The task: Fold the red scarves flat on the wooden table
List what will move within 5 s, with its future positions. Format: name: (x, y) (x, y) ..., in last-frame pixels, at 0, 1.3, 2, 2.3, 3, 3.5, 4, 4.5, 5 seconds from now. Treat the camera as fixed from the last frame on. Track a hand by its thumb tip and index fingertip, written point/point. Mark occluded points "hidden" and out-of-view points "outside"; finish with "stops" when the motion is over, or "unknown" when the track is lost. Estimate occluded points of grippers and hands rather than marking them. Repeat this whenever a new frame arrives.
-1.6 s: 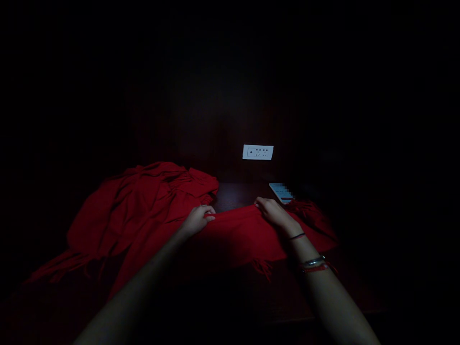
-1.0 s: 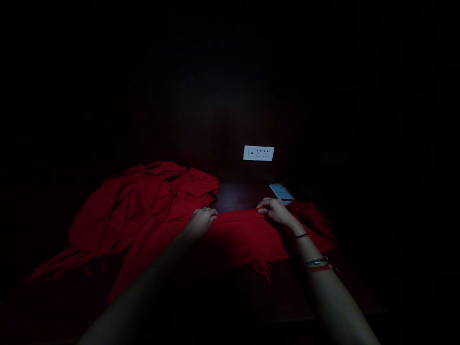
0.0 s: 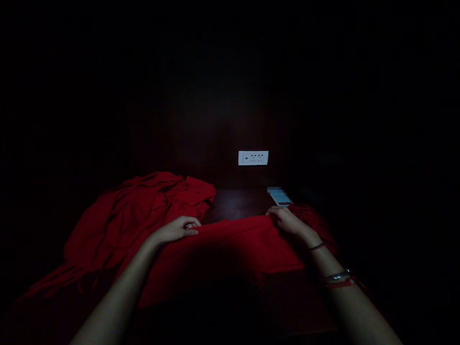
red fringed scarf: (230, 247) (220, 253) (222, 253) (222, 252) (222, 252) (226, 248) (235, 245) (241, 242) (238, 246)
left hand: (200, 231)/(200, 231) (171, 233)/(170, 236) (164, 234)/(167, 232) (179, 230)/(183, 231) (169, 229)/(173, 233) (169, 229)/(173, 233) (247, 219)/(245, 204) (251, 214)/(254, 215) (250, 218)/(259, 219)
right hand: (274, 218)/(265, 219) (209, 222)/(206, 226) (211, 222)/(207, 227) (211, 222)/(206, 225) (220, 224)/(217, 228) (270, 222)/(270, 224) (278, 211)/(276, 213) (295, 217)/(284, 210) (279, 229)/(272, 227)

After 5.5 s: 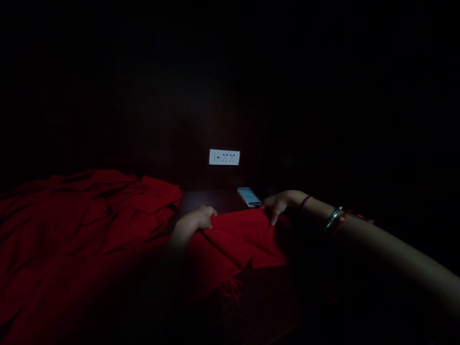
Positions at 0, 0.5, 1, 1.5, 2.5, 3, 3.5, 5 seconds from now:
red fringed scarf: (208, 257) (211, 252) (207, 247) (213, 255) stops
left hand: (207, 227)/(216, 224) (214, 223)/(217, 219) (201, 213)/(205, 208) (229, 214)/(233, 210) (233, 210)/(236, 196) (220, 201)/(222, 199) (225, 199)/(229, 200) (229, 196)/(231, 198)
right hand: (275, 227)/(262, 222) (279, 186)/(275, 186) (276, 176)/(273, 175) (263, 193)/(258, 195) (258, 189)/(256, 188) (264, 190)/(261, 192) (268, 177)/(264, 181) (262, 200)/(266, 199)

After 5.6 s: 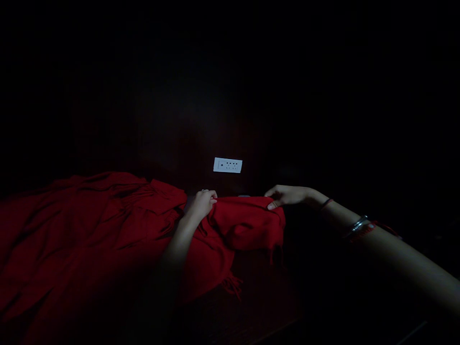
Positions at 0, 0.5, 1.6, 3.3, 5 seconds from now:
red fringed scarf: (208, 257) (212, 254) (215, 258) (226, 261) (166, 278)
left hand: (215, 200)/(217, 201) (220, 202)/(223, 202) (237, 207)/(238, 203) (232, 255)/(226, 233) unknown
right hand: (270, 211)/(266, 210) (289, 179)/(286, 182) (287, 184)/(283, 184) (294, 153)/(291, 158) (226, 229)/(222, 218)

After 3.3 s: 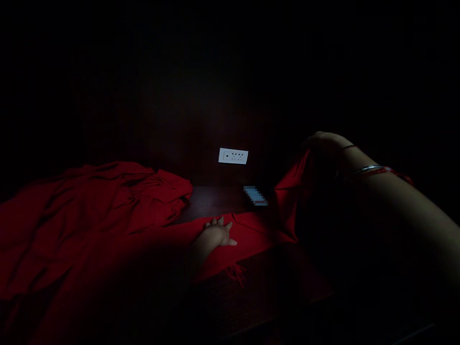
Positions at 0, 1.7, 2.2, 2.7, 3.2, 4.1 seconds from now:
red fringed scarf: (230, 249) (174, 261) (168, 260) (160, 260) (156, 264) (158, 263)
right hand: (304, 144)/(300, 149) (231, 220)/(227, 209) (232, 216)/(226, 211) (236, 227)/(225, 222) (242, 227)/(231, 226) (237, 214)/(230, 218)

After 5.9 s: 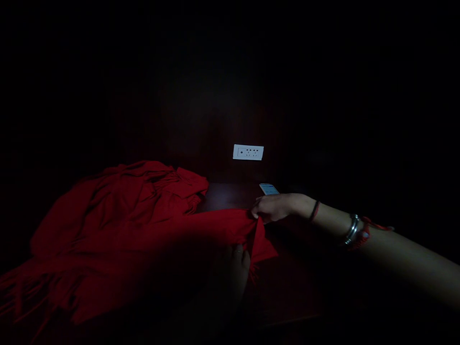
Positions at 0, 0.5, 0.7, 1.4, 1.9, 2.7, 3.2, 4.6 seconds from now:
red fringed scarf: (183, 249) (179, 248) (185, 255) (199, 246) (201, 243) (202, 242) (205, 241) (185, 245)
right hand: (265, 219)/(259, 222) (262, 209)/(259, 215) (258, 210)/(257, 215) (250, 201)/(247, 200) (248, 211)/(243, 197) (248, 203)/(244, 194) (248, 208)/(241, 196) (229, 205)/(226, 192)

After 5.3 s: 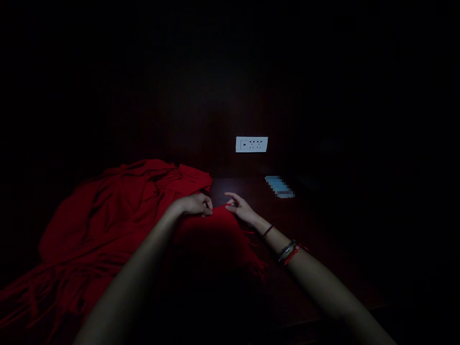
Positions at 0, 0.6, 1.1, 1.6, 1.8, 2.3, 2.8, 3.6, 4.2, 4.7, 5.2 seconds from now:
red fringed scarf: (198, 249) (205, 251) (219, 242) (204, 245) (198, 245) (198, 246) (150, 259) (172, 255) (182, 253) (183, 252) (184, 256)
left hand: (216, 213)/(213, 210) (211, 229)/(215, 218) (234, 210)/(230, 202) (172, 250)/(177, 239) (148, 239)/(155, 233) (173, 239)/(175, 221) (86, 219)/(81, 217) (155, 260)/(158, 268) (176, 259)/(175, 232) (143, 263)/(174, 252) (183, 243)/(189, 238)
right hand: (226, 209)/(223, 195) (233, 228)/(229, 202) (260, 214)/(257, 194) (243, 239)/(236, 224) (244, 228)/(238, 218) (247, 230)/(238, 222) (245, 231)/(237, 223) (263, 224)/(255, 221) (280, 247)/(277, 224) (287, 239)/(276, 224) (284, 246)/(272, 235)

